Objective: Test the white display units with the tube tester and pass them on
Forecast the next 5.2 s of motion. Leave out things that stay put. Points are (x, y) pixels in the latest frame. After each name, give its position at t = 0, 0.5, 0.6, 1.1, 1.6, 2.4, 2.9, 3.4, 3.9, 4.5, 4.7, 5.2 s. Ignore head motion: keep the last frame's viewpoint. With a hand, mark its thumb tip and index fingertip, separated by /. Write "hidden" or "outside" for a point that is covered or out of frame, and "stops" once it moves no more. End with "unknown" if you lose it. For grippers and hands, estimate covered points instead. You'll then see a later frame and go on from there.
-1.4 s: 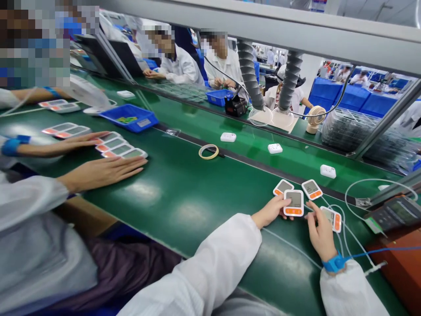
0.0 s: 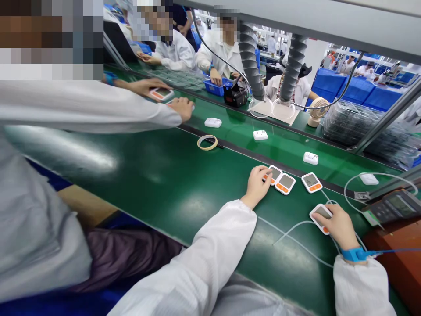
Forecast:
white display unit with orange buttons: (322, 218) (299, 209) (298, 204) (282, 178) (259, 167) (260, 168) (260, 168) (260, 168) (260, 168) (260, 168) (260, 167) (259, 152)
white display unit with orange buttons: (311, 183) (311, 183) (311, 183) (311, 183) (311, 183) (312, 182) (308, 178) (307, 187) (273, 162) (246, 160) (249, 160) (259, 148)
left hand: (272, 175)/(274, 174) (301, 219)/(304, 205) (300, 212)/(303, 202) (283, 186)/(280, 170) (253, 165)/(257, 163) (312, 188)/(313, 181) (309, 180)/(305, 181) (313, 191)/(309, 185) (281, 170)/(275, 163) (251, 162)/(248, 154) (264, 177)/(263, 159) (261, 164)/(263, 148)
right hand: (314, 212)/(321, 208) (310, 207)/(303, 217) (310, 209)/(301, 216) (299, 214)/(298, 217) (306, 208)/(305, 210) (313, 196)/(324, 184) (312, 197)/(309, 187) (312, 190)/(304, 190) (302, 197)/(305, 185) (305, 204)/(309, 193) (304, 215)/(304, 209) (305, 221)/(302, 215)

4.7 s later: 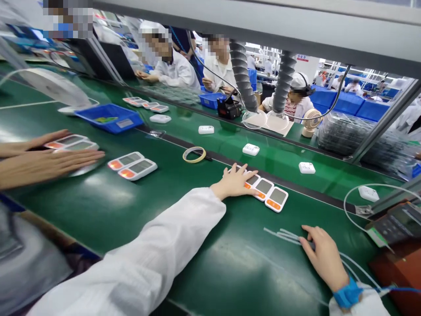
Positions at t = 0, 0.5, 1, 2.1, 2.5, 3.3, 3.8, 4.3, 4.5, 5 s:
white display unit with orange buttons: (277, 198) (277, 198) (277, 198) (318, 164) (315, 165) (323, 174) stops
white display unit with orange buttons: (262, 188) (262, 188) (262, 188) (305, 160) (303, 161) (309, 170) stops
white display unit with orange buttons: (251, 181) (250, 164) (273, 153) (255, 148) stops
white display unit with orange buttons: (239, 174) (251, 160) (261, 149) (243, 143) stops
white display unit with orange buttons: (138, 169) (138, 169) hidden hidden hidden hidden (245, 199) (283, 219) (288, 230) (291, 237)
white display unit with orange buttons: (126, 162) (126, 162) hidden hidden hidden hidden (233, 184) (287, 197) stops
clear flexible test tube: hidden hidden hidden hidden hidden hidden hidden (317, 230) (320, 224) (319, 239)
left hand: (256, 192)/(255, 172) (253, 178)/(255, 160) (276, 168)/(271, 154) (323, 170)/(314, 162) (315, 178)/(306, 163) unknown
right hand: (301, 237)/(301, 229) (302, 245)/(299, 237) (302, 250)/(297, 241) (302, 245)/(299, 240) (302, 244)/(299, 239) (300, 245)/(300, 239) (296, 247)/(295, 241) (321, 233)/(314, 225) (327, 241)/(314, 219) (320, 242)/(309, 232)

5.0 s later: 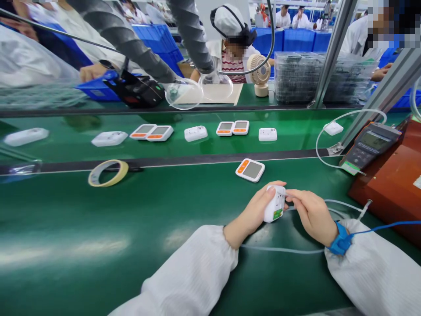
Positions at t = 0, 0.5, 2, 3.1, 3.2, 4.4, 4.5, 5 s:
white display unit with orange buttons: (275, 204) (276, 206) (278, 208) (276, 205) (271, 194) (288, 194) stops
clear flexible test tube: (296, 197) (292, 201) (295, 210) (295, 209) (294, 191) (324, 185) stops
left hand: (276, 187)/(285, 185) (280, 191)/(286, 187) (283, 194)/(289, 189) (282, 196)/(284, 182) (270, 183)/(270, 174) (291, 206)/(284, 177) stops
right hand: (297, 200)/(284, 196) (293, 202)/(285, 201) (288, 207)/(288, 213) (290, 208)/(284, 207) (291, 211)/(285, 207) (291, 199)/(291, 178) stops

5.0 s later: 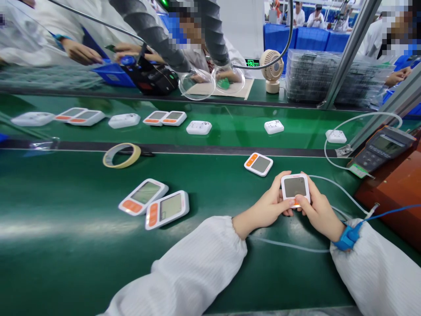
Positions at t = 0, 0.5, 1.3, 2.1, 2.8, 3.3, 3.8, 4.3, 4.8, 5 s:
white display unit with orange buttons: (295, 190) (295, 190) (295, 190) (300, 182) (317, 170) stops
white display unit with orange buttons: (259, 164) (259, 164) (259, 164) (259, 164) (261, 165) (269, 178) (284, 205) (281, 201) (282, 202) (284, 204)
clear flexible test tube: (335, 183) (337, 185) (337, 184) (343, 193) (349, 184) stops
clear flexible test tube: hidden hidden hidden hidden (287, 204) (287, 205) (301, 197) (299, 188) (297, 194) (298, 195)
left hand: (299, 201)/(291, 174) (299, 201)/(291, 174) (299, 201)/(290, 174) (296, 200)/(288, 170) (268, 177)/(269, 160) (282, 187)/(272, 166) (297, 195)/(296, 187) (286, 184)/(292, 183) (289, 185)/(294, 185) (293, 191)/(296, 187)
right hand: (298, 197)/(298, 176) (297, 196)/(298, 176) (297, 196)/(297, 176) (305, 187)/(309, 168) (296, 197)/(293, 191) (293, 204)/(284, 202) (299, 198)/(291, 196) (310, 197)/(293, 193) (308, 198)/(290, 192) (301, 198)/(291, 198)

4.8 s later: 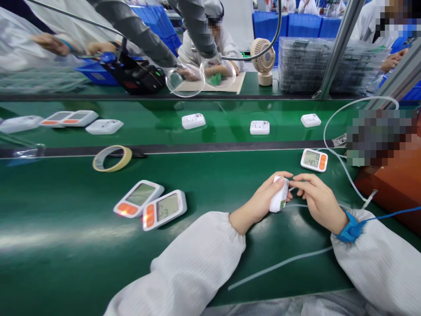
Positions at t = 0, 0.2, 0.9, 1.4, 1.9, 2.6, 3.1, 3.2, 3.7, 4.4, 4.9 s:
left hand: (285, 177)/(292, 177) (289, 182)/(293, 179) (289, 183)/(294, 177) (289, 184)/(294, 177) (288, 183)/(294, 178) (288, 183)/(294, 178) (289, 183)/(295, 178) (289, 184)/(296, 179) (289, 182)/(295, 179) (288, 179)/(293, 174) (289, 186)/(294, 176)
right hand: (306, 189)/(288, 184) (299, 190)/(289, 190) (295, 195)/(295, 201) (296, 196)/(297, 200) (295, 196)/(299, 201) (295, 196)/(300, 202) (294, 196)/(298, 202) (292, 197)/(297, 203) (293, 196)/(297, 200) (294, 194)/(297, 200) (294, 197)/(294, 204)

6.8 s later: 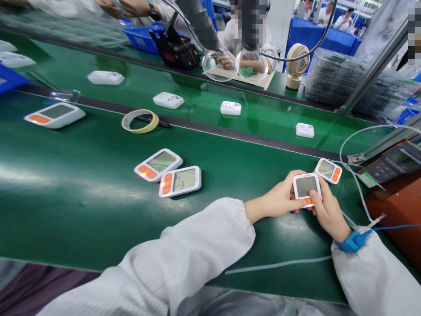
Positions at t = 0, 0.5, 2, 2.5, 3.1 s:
white display unit with orange buttons: (307, 190) (306, 189) (307, 189) (293, 169) (294, 170)
left hand: (310, 206)/(307, 177) (310, 205)/(307, 177) (311, 202)/(306, 176) (290, 175)/(290, 160) (208, 184)/(202, 169)
right hand: (310, 191)/(310, 176) (310, 191)/(310, 176) (310, 191)/(311, 175) (304, 191)/(306, 176) (305, 198)/(293, 191)

